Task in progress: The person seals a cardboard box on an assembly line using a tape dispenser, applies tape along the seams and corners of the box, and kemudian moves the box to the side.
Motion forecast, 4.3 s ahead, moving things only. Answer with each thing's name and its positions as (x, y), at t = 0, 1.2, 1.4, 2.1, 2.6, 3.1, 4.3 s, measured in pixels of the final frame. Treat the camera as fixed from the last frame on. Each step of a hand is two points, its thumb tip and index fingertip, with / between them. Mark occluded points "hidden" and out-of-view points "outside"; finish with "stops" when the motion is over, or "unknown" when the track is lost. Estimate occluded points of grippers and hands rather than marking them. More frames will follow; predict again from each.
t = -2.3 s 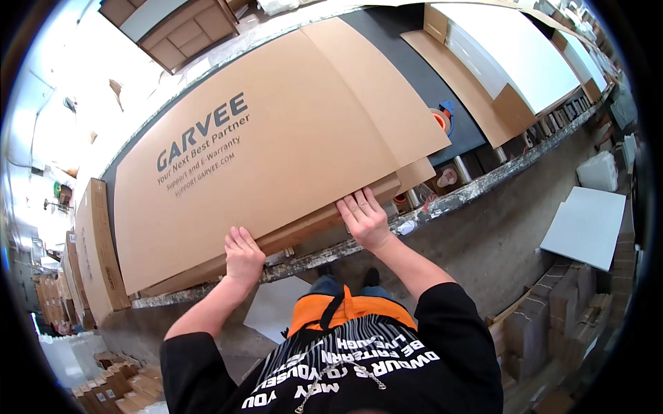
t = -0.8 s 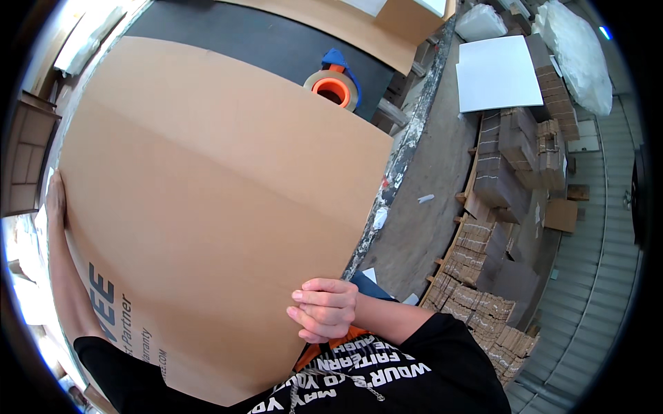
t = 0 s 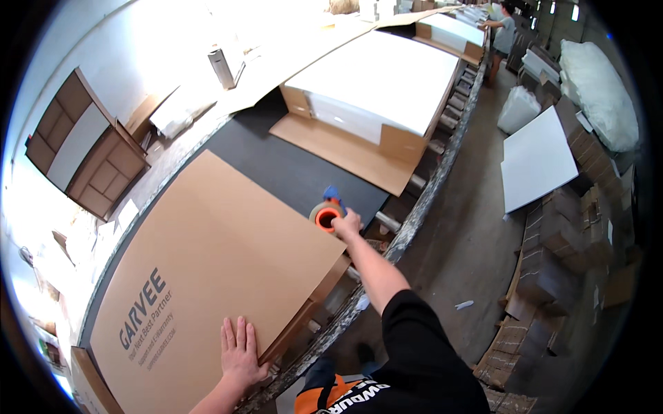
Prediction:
large GARVEE cardboard box: (202, 285) (192, 309) (190, 314) (171, 329) (174, 338) (168, 342) (156, 364)
blue and orange tape dispenser: (328, 214) (301, 338) (323, 337) outside (204, 397) (260, 407) outside
left hand: (270, 363)/(247, 327) (258, 362)/(253, 331) (260, 362)/(254, 333) (212, 410)/(195, 385) (220, 407)/(207, 392) (215, 408)/(203, 395) outside
right hand: (334, 221)/(347, 208) (314, 355)/(317, 342) (303, 356)/(306, 347) outside/(288, 394) (194, 396)/(198, 385) outside/(251, 405) outside

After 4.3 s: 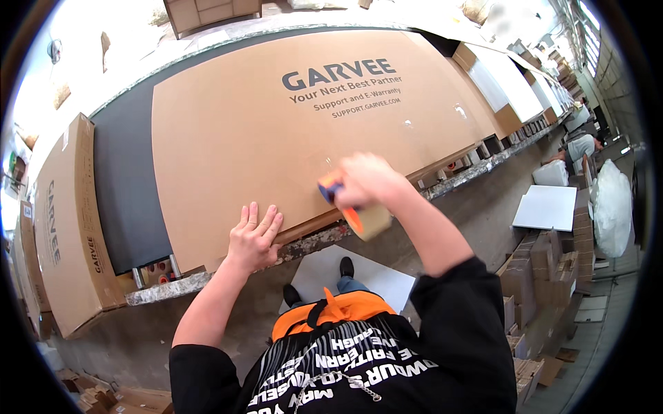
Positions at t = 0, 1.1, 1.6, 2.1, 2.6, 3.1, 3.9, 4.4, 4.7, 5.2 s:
large GARVEE cardboard box: (311, 129) (307, 116) (287, 122) (289, 129) (289, 129) (289, 129) (289, 129) (289, 129) (306, 125) (307, 122)
blue and orange tape dispenser: (355, 207) (256, 246) (261, 278) (319, 303) (375, 288) (392, 230) (335, 225) (350, 205) (410, 176) (490, 143)
left hand: (274, 242)/(279, 214) (267, 242)/(254, 222) (256, 240)/(241, 221) (286, 252)/(297, 249) (318, 249)/(326, 248) (204, 271)/(202, 273) (187, 255)/(176, 255) (227, 237)/(204, 227) (226, 232)/(213, 217) (438, 161)/(425, 130)
right hand: (349, 201)/(351, 190) (262, 216)/(277, 202) (286, 272)/(282, 256) (353, 267)/(324, 266) (388, 256)/(366, 266) (418, 212)/(393, 214) (370, 222)/(341, 214) (341, 238)/(330, 225) (383, 211)/(378, 203) (468, 162)/(465, 157)

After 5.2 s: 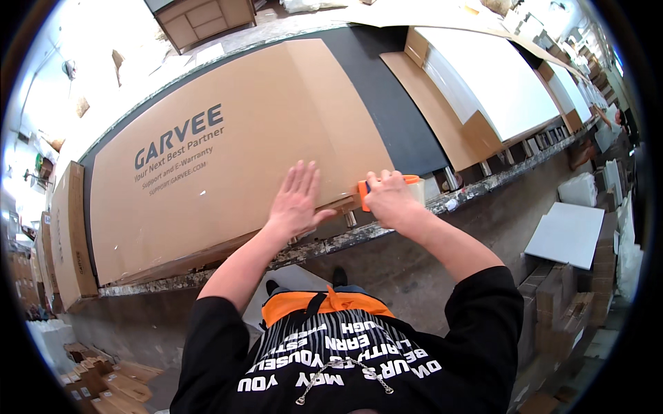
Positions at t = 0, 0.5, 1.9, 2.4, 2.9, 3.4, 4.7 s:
large GARVEE cardboard box: (223, 160) (223, 158) (179, 184) (205, 149) (193, 152) (202, 170) (202, 191)
blue and orange tape dispenser: (394, 191) (380, 214) (257, 208) (161, 234) (157, 291) stops
left hand: (332, 210)/(316, 169) (337, 198)/(330, 164) (142, 276)/(120, 251) (113, 227)/(107, 200) (253, 217)/(250, 196) (262, 226)/(250, 199) (208, 307)/(202, 299)
right hand: (384, 210)/(382, 201) (359, 208)/(357, 192) (349, 195)/(342, 188) (215, 223)/(231, 200) (227, 124)/(231, 125) (274, 80)/(280, 69) (321, 217)/(342, 202)

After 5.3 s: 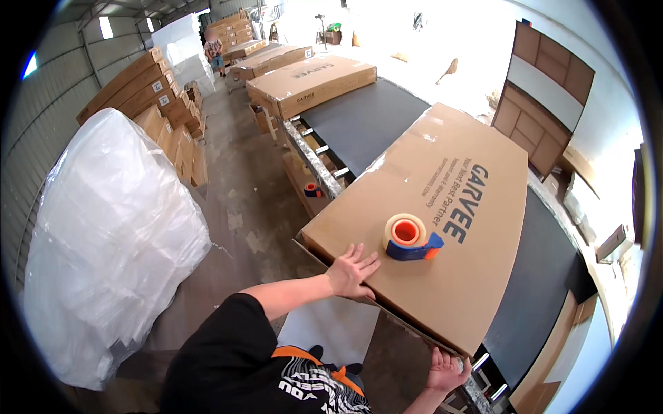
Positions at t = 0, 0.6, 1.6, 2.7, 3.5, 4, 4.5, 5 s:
large GARVEE cardboard box: (435, 217) (435, 211) (447, 206) (437, 193) (421, 172) (408, 171) (434, 188) (432, 200)
blue and orange tape dispenser: (409, 238) (409, 238) (474, 226) (481, 321) (396, 250) (359, 282) (347, 303) (522, 305)
left hand: (367, 292)/(381, 264) (386, 320)/(417, 299) (458, 299)/(475, 276) (467, 299)/(484, 267) (364, 267)/(380, 231) (369, 268)/(381, 226) (345, 254)/(357, 208) (322, 243)/(339, 206)
right hand: (466, 366)/(455, 351) (468, 340)/(473, 333) (467, 231)/(471, 228) (475, 324)/(479, 318) (440, 277)/(450, 260) (394, 308)/(402, 296) (349, 316)/(361, 299) (516, 329)/(523, 308)

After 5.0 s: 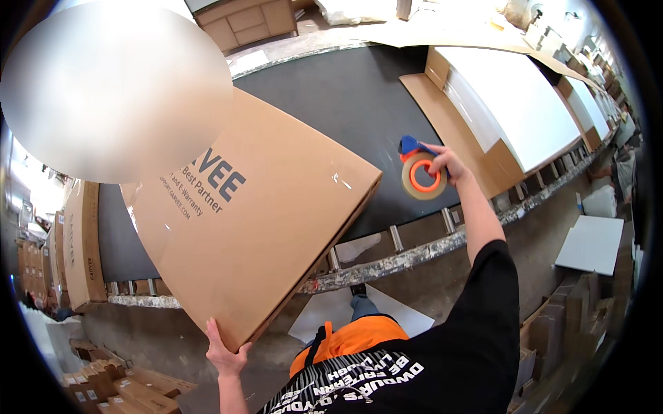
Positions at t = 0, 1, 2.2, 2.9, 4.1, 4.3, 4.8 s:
large GARVEE cardboard box: (233, 202) (220, 207) (236, 171) (228, 173) (194, 193) (195, 202) (200, 205)
blue and orange tape dispenser: (421, 171) (336, 270) (198, 325) (221, 361) (397, 273) (393, 209) (369, 196)
left hand: (246, 345)/(210, 321) (364, 210)/(355, 202) (232, 341)/(244, 335) (231, 352)/(253, 334) (343, 184)/(349, 141) (324, 219)/(326, 182) (324, 232)/(320, 203)
right hand: (435, 171)/(415, 148) (350, 270)/(346, 241) (202, 339)/(207, 326) (225, 366)/(229, 346) (402, 283)/(408, 258) (403, 211)/(395, 186) (372, 190)/(343, 192)

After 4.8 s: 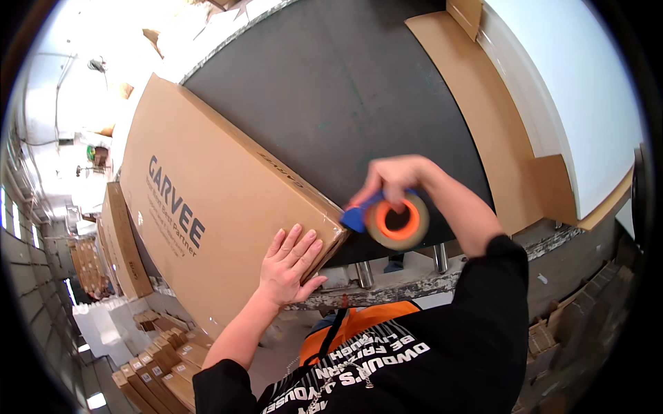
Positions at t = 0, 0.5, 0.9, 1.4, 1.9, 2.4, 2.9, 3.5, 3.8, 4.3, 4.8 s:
large GARVEE cardboard box: (212, 202) (216, 205) (133, 214) stops
blue and orange tape dispenser: (391, 217) (331, 321) (296, 333) (166, 341) (147, 315) (127, 288) (131, 273) (136, 281) (136, 288) (130, 294) (125, 283)
left hand: (325, 275)/(319, 240) (307, 257)/(295, 229) (220, 317)/(205, 301) (185, 341)/(183, 336) (208, 353)/(210, 352) (243, 350)/(248, 351) (156, 321)/(160, 320) (122, 286)/(123, 284) (121, 284)/(122, 285) (120, 288)/(124, 292) (122, 285)/(123, 286)
right hand: (395, 210)/(356, 210) (346, 323)/(322, 314) (292, 351)/(287, 295) (163, 351)/(157, 324) (144, 315)/(139, 306) (126, 289)/(123, 283) (129, 275)/(129, 272) (136, 286)/(136, 278) (132, 291)/(130, 284) (128, 290)/(127, 283) (127, 288)/(128, 281)

